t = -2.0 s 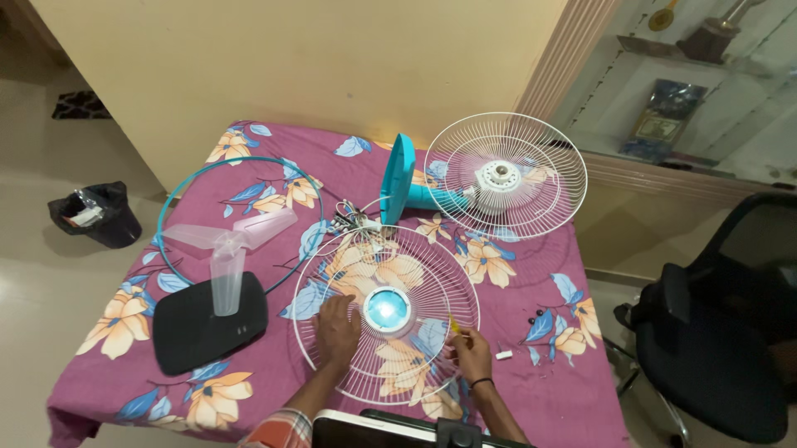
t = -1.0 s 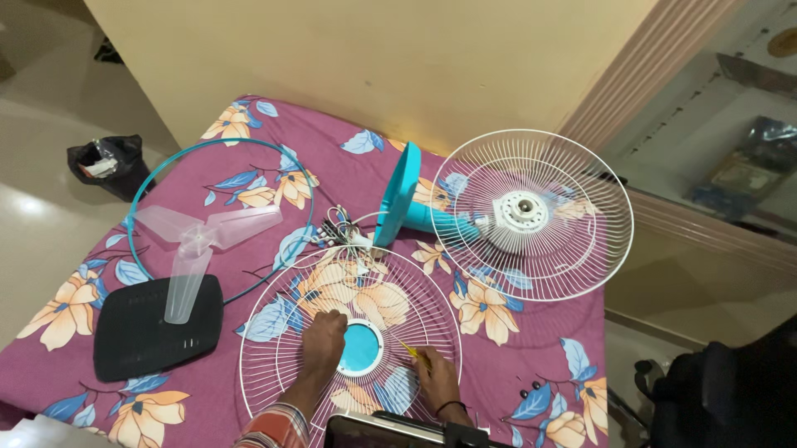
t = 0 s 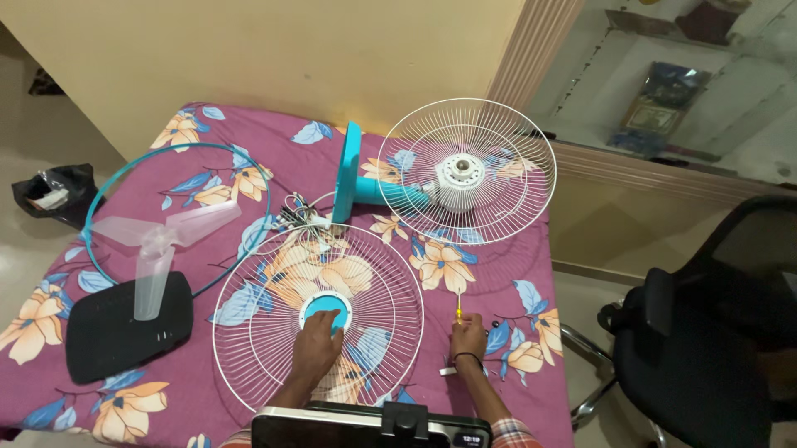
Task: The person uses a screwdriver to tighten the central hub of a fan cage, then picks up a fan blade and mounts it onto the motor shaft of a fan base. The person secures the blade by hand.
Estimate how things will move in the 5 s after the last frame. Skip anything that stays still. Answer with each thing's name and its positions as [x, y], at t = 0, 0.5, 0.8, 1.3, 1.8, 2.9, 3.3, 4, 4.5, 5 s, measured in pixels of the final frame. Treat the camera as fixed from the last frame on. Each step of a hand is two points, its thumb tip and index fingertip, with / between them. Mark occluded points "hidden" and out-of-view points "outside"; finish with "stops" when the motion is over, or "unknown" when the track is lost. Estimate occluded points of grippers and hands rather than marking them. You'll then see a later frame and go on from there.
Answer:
white fan cage with blue hub: [324, 315] [332, 320] [324, 317] [288, 294] [257, 258] [231, 252] [221, 234] [229, 220] [241, 214] [242, 201]
translucent three-wing fan blade: [158, 239] [158, 239] [158, 239] [158, 239] [158, 239] [158, 239] [158, 239] [158, 239] [158, 239] [145, 216]
left hand: [342, 332]/[339, 312] [321, 337]/[310, 316] [253, 359]/[222, 339] [205, 354]/[210, 355] [177, 309]/[191, 308] [158, 300]/[171, 300] [158, 291]/[174, 290] [178, 288]/[158, 289] [196, 289]/[177, 287] [176, 266]/[147, 272]
right hand: [457, 323]/[463, 320] [423, 323]/[432, 325] [410, 340]/[403, 345] [382, 325]/[380, 321] [348, 307]/[351, 311] [305, 315]/[307, 318] [289, 301]/[291, 311] [311, 278]/[305, 284] [319, 280]/[308, 287] [319, 273]/[312, 281]

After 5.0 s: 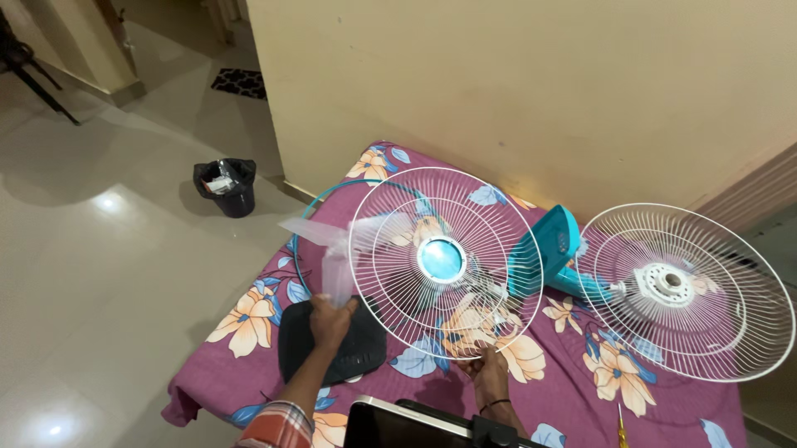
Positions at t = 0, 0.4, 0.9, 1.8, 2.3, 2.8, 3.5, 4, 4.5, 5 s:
white fan cage with blue hub: [441, 259] [427, 255] [410, 258] [403, 264] stops
translucent three-wing fan blade: [341, 245] [284, 223] [342, 233] [476, 288] [549, 344] [581, 370] [597, 380] [602, 379] [599, 378] [592, 376]
left hand: [354, 300]/[324, 297] [308, 294]/[276, 292] [344, 307]/[318, 300] [448, 372]/[425, 343] [525, 446]/[496, 403] outside/[533, 431] outside/[545, 431] outside/[545, 423] outside/[541, 423] outside/[540, 419]
right hand: [486, 346]/[475, 352] [461, 327]/[454, 332] [444, 319]/[434, 326] [494, 337]/[481, 329] [536, 393]/[528, 376] [563, 410]/[552, 406] [574, 416]/[566, 413] [580, 416]/[572, 411] [575, 414]/[569, 415] [572, 410]/[566, 411]

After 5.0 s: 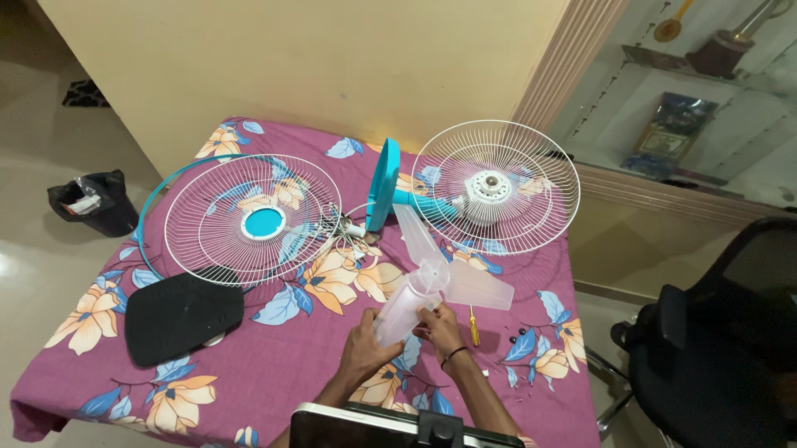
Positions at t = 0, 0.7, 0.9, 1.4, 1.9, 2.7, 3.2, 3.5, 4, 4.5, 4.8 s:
translucent three-wing fan blade: [431, 275] [410, 253] [406, 250] [453, 262] [535, 264] [557, 232] [560, 248] [557, 240] [549, 249] [527, 265] [522, 270]
teal fan body with rear cage: [468, 199] [468, 199] [468, 199] [468, 199] [468, 199] [466, 205] [474, 211] [472, 210] [454, 228] [441, 243] [443, 247]
left hand: [402, 343]/[382, 318] [394, 260]/[393, 261] [394, 247]/[396, 251] [448, 253]/[438, 256] [425, 233]/[420, 231] [391, 204]/[359, 187] [404, 205]/[388, 205] [408, 227]/[392, 225] [385, 254]/[367, 254] [366, 268]/[348, 269] [368, 272]/[351, 274]
right hand: [420, 307]/[418, 310] [406, 302]/[404, 294] [417, 294]/[411, 297] [474, 269]/[490, 251] [556, 284]/[552, 283] [556, 250]/[559, 246] [540, 264]/[562, 260] [540, 259]/[561, 253] [533, 267]/[553, 261] [513, 285]/[531, 280] [521, 288]/[529, 285]

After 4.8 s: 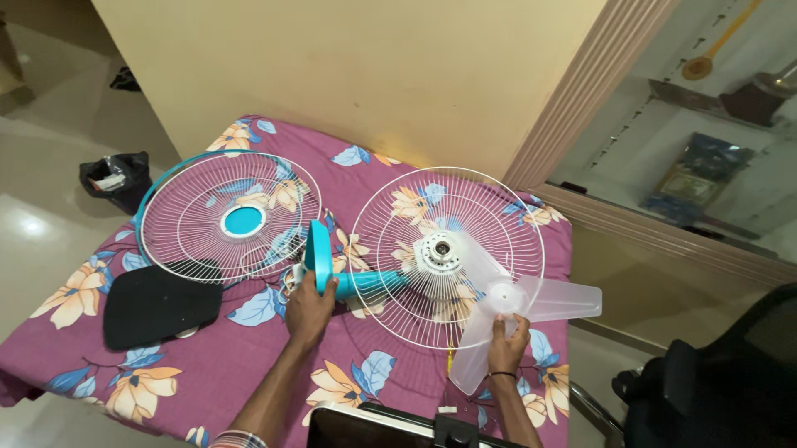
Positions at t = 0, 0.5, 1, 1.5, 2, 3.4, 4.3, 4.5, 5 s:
translucent three-wing fan blade: [504, 297] [527, 301] [523, 287] [520, 288] [507, 278] [445, 270] [439, 263] stops
left hand: [336, 280]/[321, 280] [379, 275]/[361, 246] [443, 267]/[434, 237] [444, 264]/[438, 245] [444, 267]/[443, 254] [433, 281]/[429, 271] [422, 276]/[417, 271] stops
right hand: [500, 317]/[510, 314] [521, 321]/[535, 319] [519, 306]/[524, 306] [518, 305]/[523, 305] [507, 301]/[511, 298] [457, 291]/[460, 283] [449, 282]/[452, 274] [445, 281]/[452, 275] [444, 285]/[446, 283]

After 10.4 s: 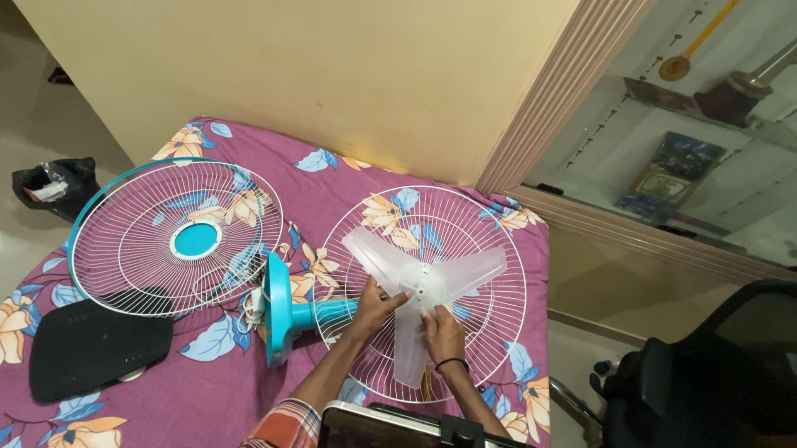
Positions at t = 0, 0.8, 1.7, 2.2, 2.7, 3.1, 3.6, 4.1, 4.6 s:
left hand: [409, 296]/[392, 276] [409, 304]/[407, 289] [413, 310]/[409, 289] [412, 309]/[410, 293] [408, 300]/[397, 276] [409, 292]/[402, 280] [405, 287]/[390, 272] [411, 281]/[400, 280] [409, 275]/[397, 266]
right hand: [424, 313]/[427, 313] [428, 301]/[433, 294] [432, 307]/[439, 296] [433, 307]/[437, 298] [428, 302]/[435, 306] [427, 296]/[432, 302] [428, 289]/[437, 295] [424, 289]/[423, 300] [434, 276]/[456, 258]

